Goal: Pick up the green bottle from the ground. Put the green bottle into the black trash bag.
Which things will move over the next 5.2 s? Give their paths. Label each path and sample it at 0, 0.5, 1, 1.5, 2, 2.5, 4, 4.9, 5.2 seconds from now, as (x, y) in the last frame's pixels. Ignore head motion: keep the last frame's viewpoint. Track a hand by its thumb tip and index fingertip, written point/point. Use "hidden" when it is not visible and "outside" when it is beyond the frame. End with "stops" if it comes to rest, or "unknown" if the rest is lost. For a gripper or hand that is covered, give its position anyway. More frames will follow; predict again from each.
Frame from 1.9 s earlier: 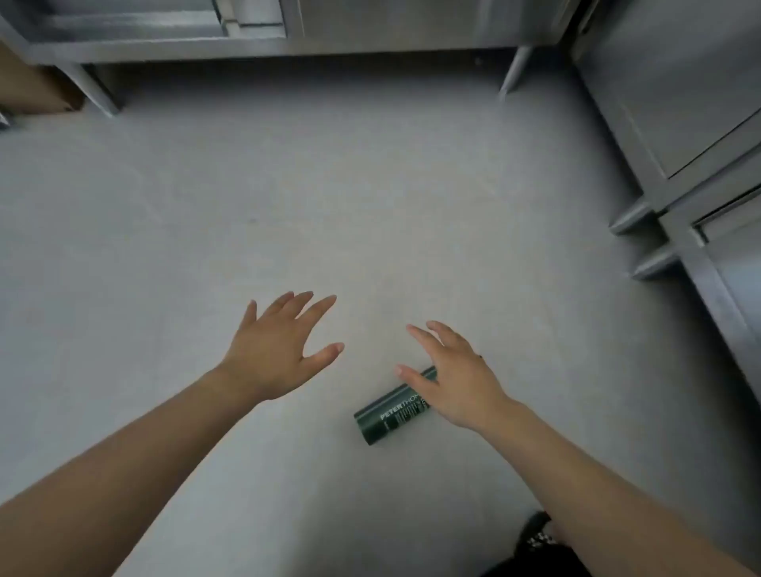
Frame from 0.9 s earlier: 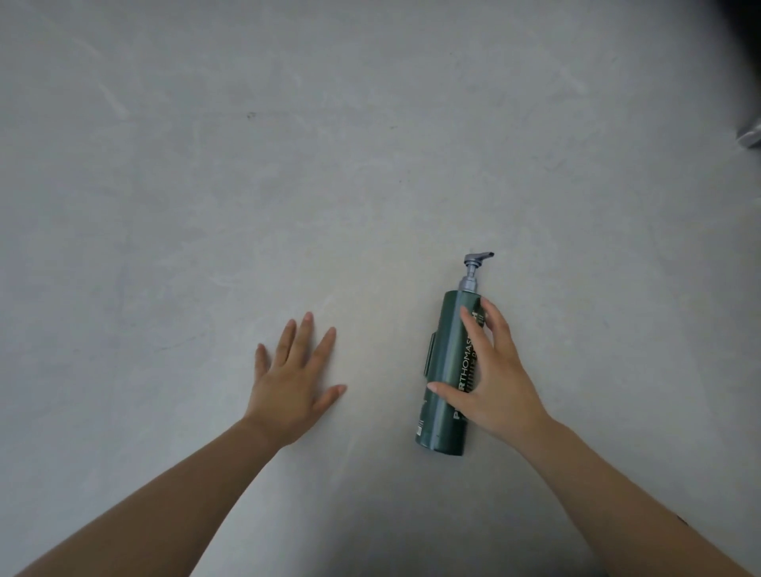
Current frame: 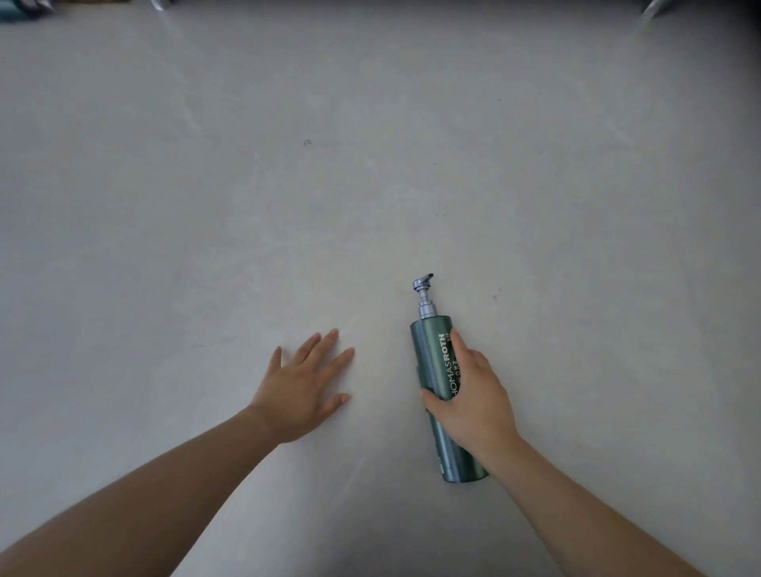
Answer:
green pump bottle: (447, 396) (392, 297) hidden hidden hidden hidden hidden outside outside
left hand: (347, 391)/(350, 344) (99, 270)/(118, 191) unknown
right hand: (422, 389)/(450, 322) (310, 295)/(358, 100) unknown

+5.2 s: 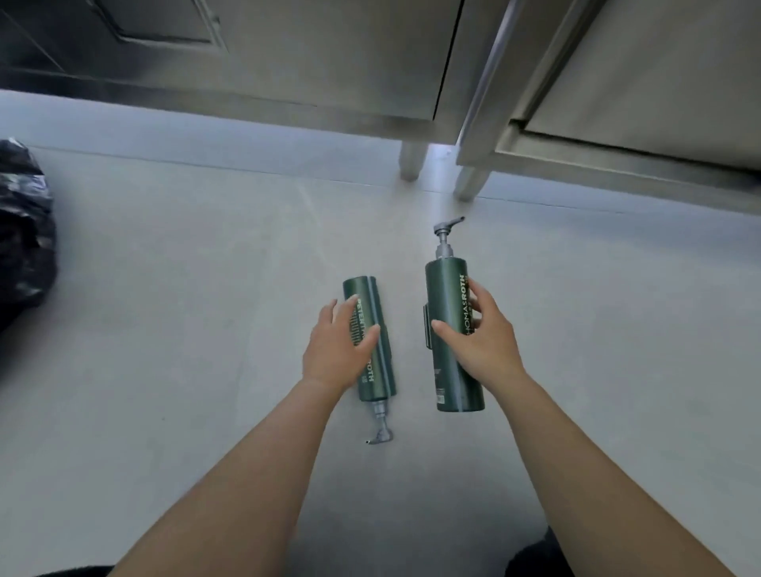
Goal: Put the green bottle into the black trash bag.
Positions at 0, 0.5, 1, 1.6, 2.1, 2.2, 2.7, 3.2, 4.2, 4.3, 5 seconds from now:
green pump bottle: (453, 333) (453, 337) (441, 273) hidden hidden hidden hidden hidden hidden hidden outside
green pump bottle: (370, 340) (365, 341) (261, 243) hidden hidden hidden hidden hidden hidden hidden outside
left hand: (376, 325)/(353, 292) (379, 342)/(358, 291) (309, 262)/(234, 165) unknown
right hand: (433, 322)/(461, 274) (435, 328)/(460, 284) (402, 268)/(442, 165) unknown

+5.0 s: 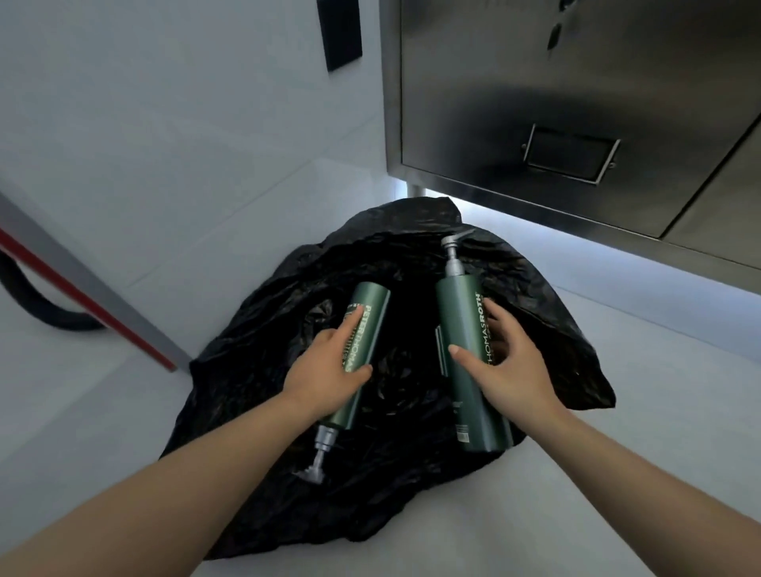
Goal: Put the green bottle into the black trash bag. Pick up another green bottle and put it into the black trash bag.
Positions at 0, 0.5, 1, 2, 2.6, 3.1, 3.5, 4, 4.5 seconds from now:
green pump bottle: (472, 362) (490, 364) (474, 375) (444, 424) (407, 345) (421, 304) (421, 304) (421, 304) hidden
green pump bottle: (354, 358) (388, 341) (384, 341) (384, 341) (384, 341) (384, 341) (384, 341) (384, 341) hidden
left hand: (371, 362)/(357, 298) (394, 361)/(411, 305) (349, 397)/(346, 350) (337, 407)/(331, 360) (347, 382)/(335, 335) (337, 255)/(337, 214) unknown
right hand: (451, 348)/(481, 295) (468, 352)/(502, 301) (450, 364)/(480, 310) (412, 406)/(434, 356) (386, 382)/(414, 331) (490, 270)/(520, 216) unknown

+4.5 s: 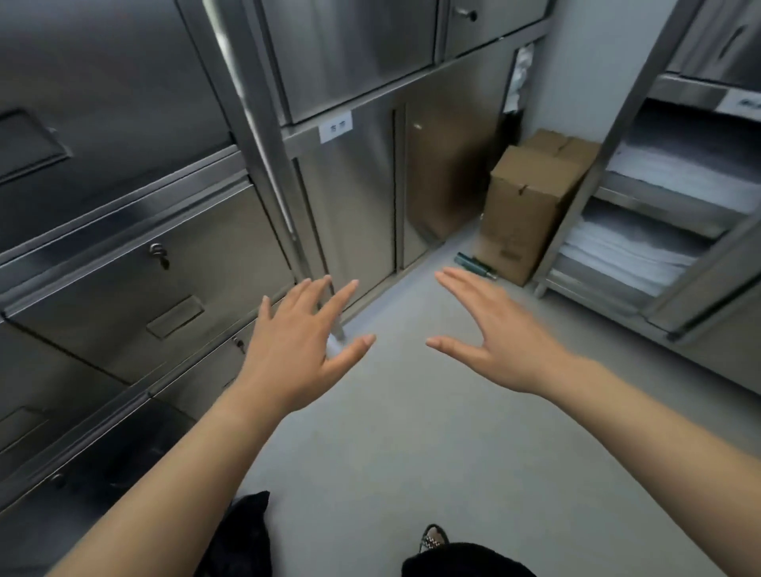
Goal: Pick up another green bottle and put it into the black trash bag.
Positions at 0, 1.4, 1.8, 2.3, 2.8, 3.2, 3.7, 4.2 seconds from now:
left hand: (369, 334)/(355, 276) (472, 106)/(467, 100) (495, 113)/(482, 112) (479, 165)/(472, 159) (464, 238)/(460, 232) (458, 267)/(452, 262) (454, 285)/(446, 275) (452, 278)/(447, 270)
right hand: (428, 337)/(435, 269) (507, 120)/(518, 110) (523, 117)/(523, 109) (497, 169)/(496, 162) (471, 243)/(472, 236) (465, 264)/(467, 256) (468, 272)/(471, 261) (472, 273)/(475, 262)

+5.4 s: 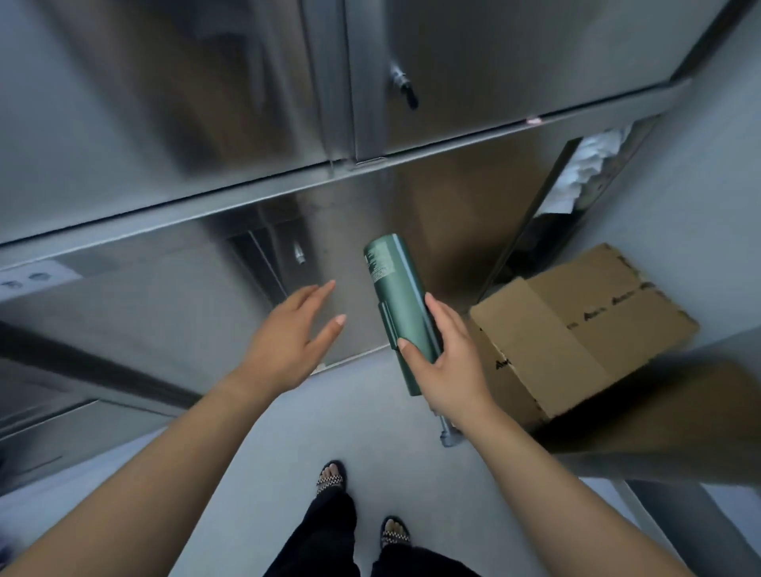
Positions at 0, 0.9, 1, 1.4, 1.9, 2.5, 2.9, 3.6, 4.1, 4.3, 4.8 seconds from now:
green pump bottle: (407, 316) outside outside outside outside outside outside outside outside outside outside
left hand: (340, 316)/(333, 278) outside outside outside unknown
right hand: (400, 341)/(425, 292) outside outside outside outside outside outside outside outside outside outside

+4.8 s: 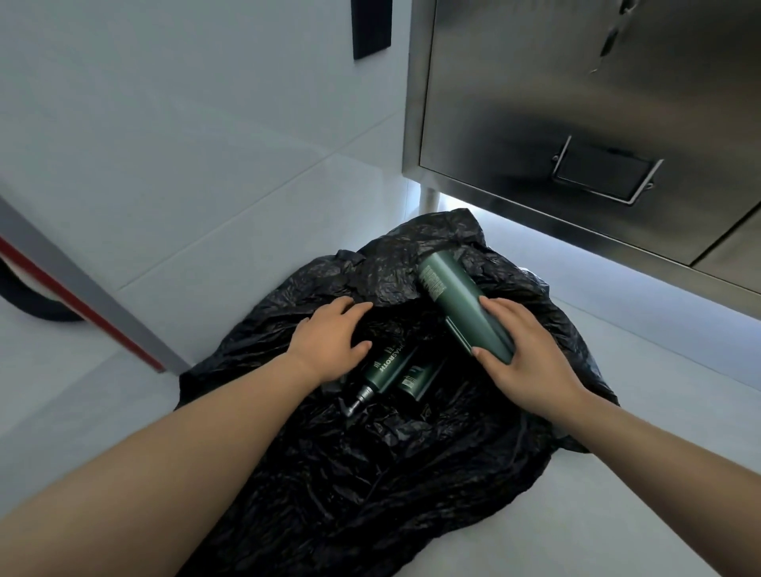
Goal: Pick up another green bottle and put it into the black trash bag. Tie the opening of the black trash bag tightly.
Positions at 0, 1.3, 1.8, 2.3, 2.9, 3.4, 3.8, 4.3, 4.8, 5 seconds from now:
green pump bottle: (471, 316) (440, 362) (424, 340) (443, 361) (443, 361) (443, 361) (443, 361) (443, 361) hidden hidden
black trash bag: (390, 399) (391, 403) (395, 401) (404, 394) (408, 393) (407, 388) (405, 392) (393, 377) (364, 375) (358, 378)
left hand: (371, 340)/(369, 296) (339, 297)/(343, 296) (336, 271)/(339, 271) (375, 306)/(378, 300) (397, 321)/(398, 302) (451, 296)/(455, 245) (478, 286)/(485, 280) (377, 293)/(384, 287) (332, 268)/(334, 265) (346, 264)/(346, 261)
right hand: (471, 350)/(477, 296) (441, 400)/(439, 340) (426, 373)/(426, 323) (534, 337)/(542, 301) (559, 359)/(559, 335) (480, 291)/(491, 264) (486, 289)/(497, 261) (373, 340)/(381, 247) (319, 316)/(352, 240) (329, 305)/(352, 244)

